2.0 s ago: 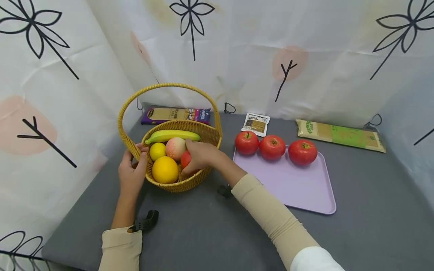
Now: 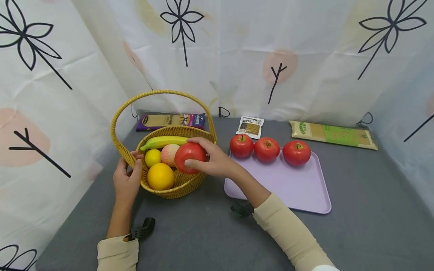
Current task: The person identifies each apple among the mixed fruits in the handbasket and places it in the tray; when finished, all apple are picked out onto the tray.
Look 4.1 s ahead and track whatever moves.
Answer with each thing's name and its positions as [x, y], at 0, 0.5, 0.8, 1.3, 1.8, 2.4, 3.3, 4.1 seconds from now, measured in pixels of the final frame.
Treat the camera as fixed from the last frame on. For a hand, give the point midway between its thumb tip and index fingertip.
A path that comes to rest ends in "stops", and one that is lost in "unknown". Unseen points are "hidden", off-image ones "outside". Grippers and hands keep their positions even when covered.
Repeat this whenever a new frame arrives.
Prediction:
red apple: [190, 158] [200, 159] [204, 161] [206, 164] [208, 165] [210, 164] [211, 165] [210, 169]
right hand: [186, 152] [196, 154] [199, 155] [202, 158] [205, 159] [206, 157] [208, 158] [205, 161]

